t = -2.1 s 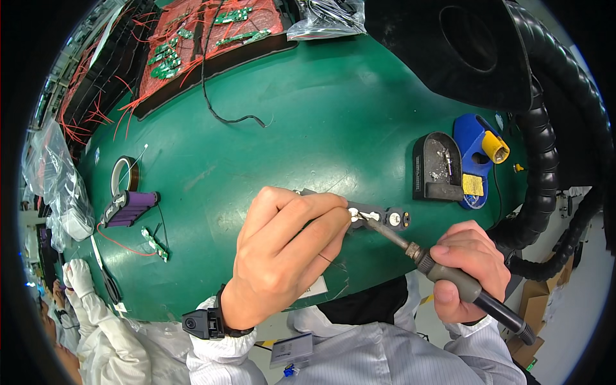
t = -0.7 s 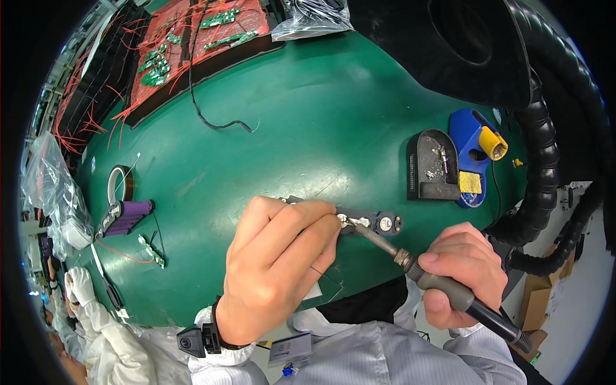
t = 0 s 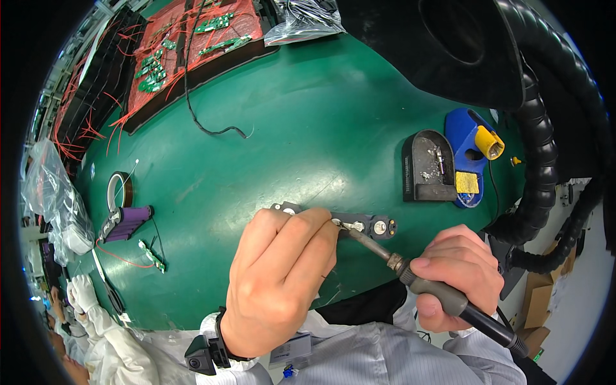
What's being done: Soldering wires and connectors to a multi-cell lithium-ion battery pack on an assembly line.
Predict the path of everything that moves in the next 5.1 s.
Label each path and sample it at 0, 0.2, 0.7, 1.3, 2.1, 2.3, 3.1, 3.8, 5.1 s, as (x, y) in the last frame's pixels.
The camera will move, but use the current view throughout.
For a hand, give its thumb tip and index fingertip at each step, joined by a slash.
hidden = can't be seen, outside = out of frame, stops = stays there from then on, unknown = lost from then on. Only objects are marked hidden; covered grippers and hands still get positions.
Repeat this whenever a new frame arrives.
soldering iron: (433, 290) (435, 289) (438, 290) (435, 289) (454, 283) (447, 263) (405, 226) (363, 258) (416, 276)
purple battery pack with black holder: (337, 220) (337, 220) (336, 220) (336, 220) (338, 221) (337, 221) (341, 220) (323, 243) (313, 238)
thin wire pair with white connector: hidden hidden hidden hidden hidden hidden (306, 256) (275, 261) (211, 237)
left hand: (321, 241)/(331, 226) (321, 250)/(327, 226) (320, 247)/(327, 225) (321, 242)/(332, 227) (321, 243)/(332, 228) (319, 242)/(331, 228) (285, 252)/(295, 220) (297, 231)/(297, 222) (298, 236)/(300, 234)
right hand: (399, 297)/(415, 260) (401, 296)/(417, 259) (406, 296)/(421, 260) (401, 295)/(418, 259) (428, 303)/(442, 256) (422, 301)/(435, 263) (366, 244)/(390, 247) (313, 278)/(340, 281) (381, 296)/(402, 277)

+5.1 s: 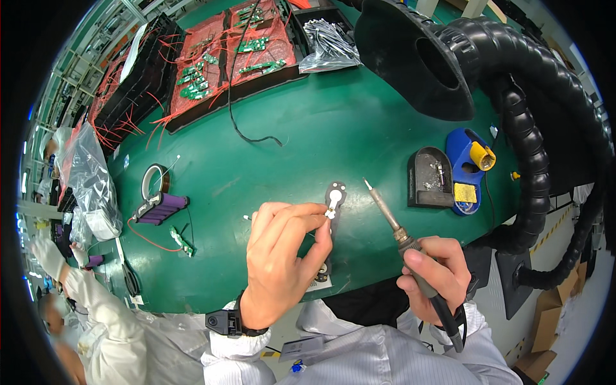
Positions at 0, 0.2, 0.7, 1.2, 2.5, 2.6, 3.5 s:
soldering iron: (414, 260) (411, 264) (398, 259) (393, 260) stops
right hand: (385, 281)/(401, 254) (387, 279)/(403, 249) (381, 269)/(393, 241) (379, 268)/(391, 241) stops

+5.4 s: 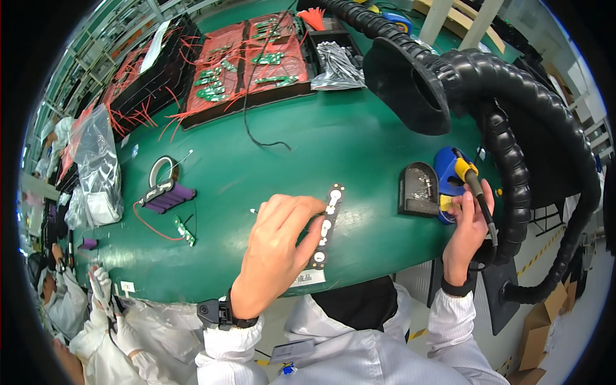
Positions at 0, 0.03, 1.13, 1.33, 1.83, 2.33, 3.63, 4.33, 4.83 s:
purple battery pack with black holder: (326, 227) (324, 228) (349, 214) (354, 207) (348, 209) (347, 211) (345, 236) stops
thin wire pair with white connector: (254, 212) (254, 213) (318, 237) (326, 240) (325, 241) (332, 242) (314, 253) stops
left hand: (317, 224)/(320, 211) (315, 224)/(318, 210) (296, 255)/(298, 242) (304, 266)/(305, 253) (300, 267)/(303, 253) (272, 243)/(277, 228) (237, 102)/(237, 99) (216, 91)/(211, 93) (202, 96)/(191, 95)
right hand: (468, 192)/(478, 178) (469, 195)/(479, 181) (348, 233)/(355, 212) (358, 226)/(365, 207) (358, 226)/(366, 206) (359, 227)/(369, 207) (349, 261)/(341, 228) stops

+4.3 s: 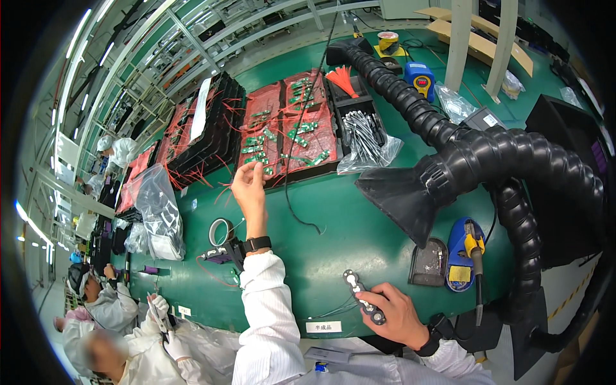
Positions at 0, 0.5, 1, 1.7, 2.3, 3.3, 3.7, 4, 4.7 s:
purple battery pack with black holder: (364, 297) (365, 297) (363, 295) (365, 291) (357, 287) (347, 292) (338, 286) (341, 293) (340, 308)
green circuit board with red and black wires: hidden hidden hidden (231, 303) outside outside (306, 373) (310, 344) hidden
thin wire pair with white connector: (334, 311) (334, 310) (332, 311) (333, 301) (324, 294) (317, 272) (356, 254) (358, 260) (347, 274)
left hand: (260, 164)/(256, 164) (249, 169)/(240, 166) (215, 185)/(208, 175) (175, 297)/(166, 293) outside outside (290, 339)/(281, 331) (300, 315)/(291, 308) (321, 313)/(314, 302)
right hand: (366, 315)/(358, 293) (366, 315)/(358, 293) (367, 313)/(353, 294) (366, 303)/(355, 285) (354, 299)/(346, 281) (350, 298)/(342, 284) (337, 291)/(342, 276) (345, 299)/(341, 285) (348, 319)/(348, 299)

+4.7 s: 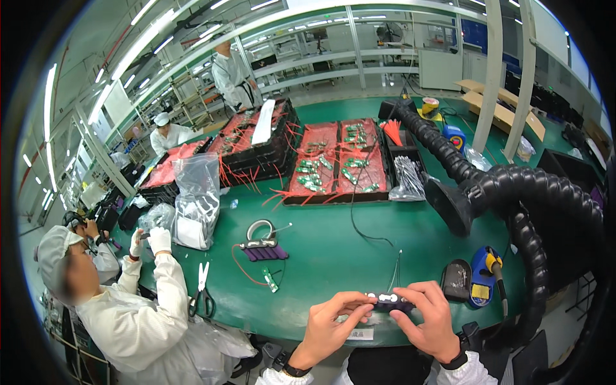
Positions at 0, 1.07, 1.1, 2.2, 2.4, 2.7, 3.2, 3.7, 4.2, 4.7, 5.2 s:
soldering iron: (498, 273) (498, 273) (498, 273) (498, 273) (498, 273) (498, 273) (498, 273) (498, 273) (511, 292) (466, 297) (438, 288)
thin wire pair with white connector: (396, 271) (395, 271) (394, 271) (415, 296) (414, 292) (410, 297) stops
left hand: (366, 308)/(363, 296) (366, 311)/(366, 305) (365, 310)/(365, 306) (364, 290)/(363, 288) (368, 290)/(367, 290) stops
right hand: (391, 316)/(397, 292) (385, 307)/(385, 300) (386, 307)/(387, 300) (381, 322)/(382, 313) (378, 324)/(385, 310) (379, 336)/(391, 312) (446, 316)/(451, 303) (499, 281)/(506, 268) (510, 287)/(513, 279) (474, 304)/(473, 288) (430, 296)/(433, 282)

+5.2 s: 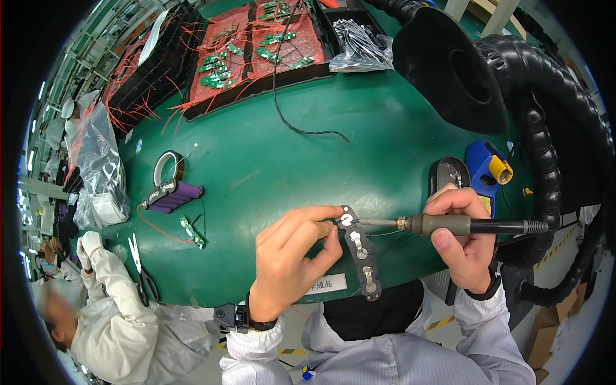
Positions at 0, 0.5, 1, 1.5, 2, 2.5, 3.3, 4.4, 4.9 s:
soldering iron: (448, 225) (438, 218) (437, 216) (436, 213) stops

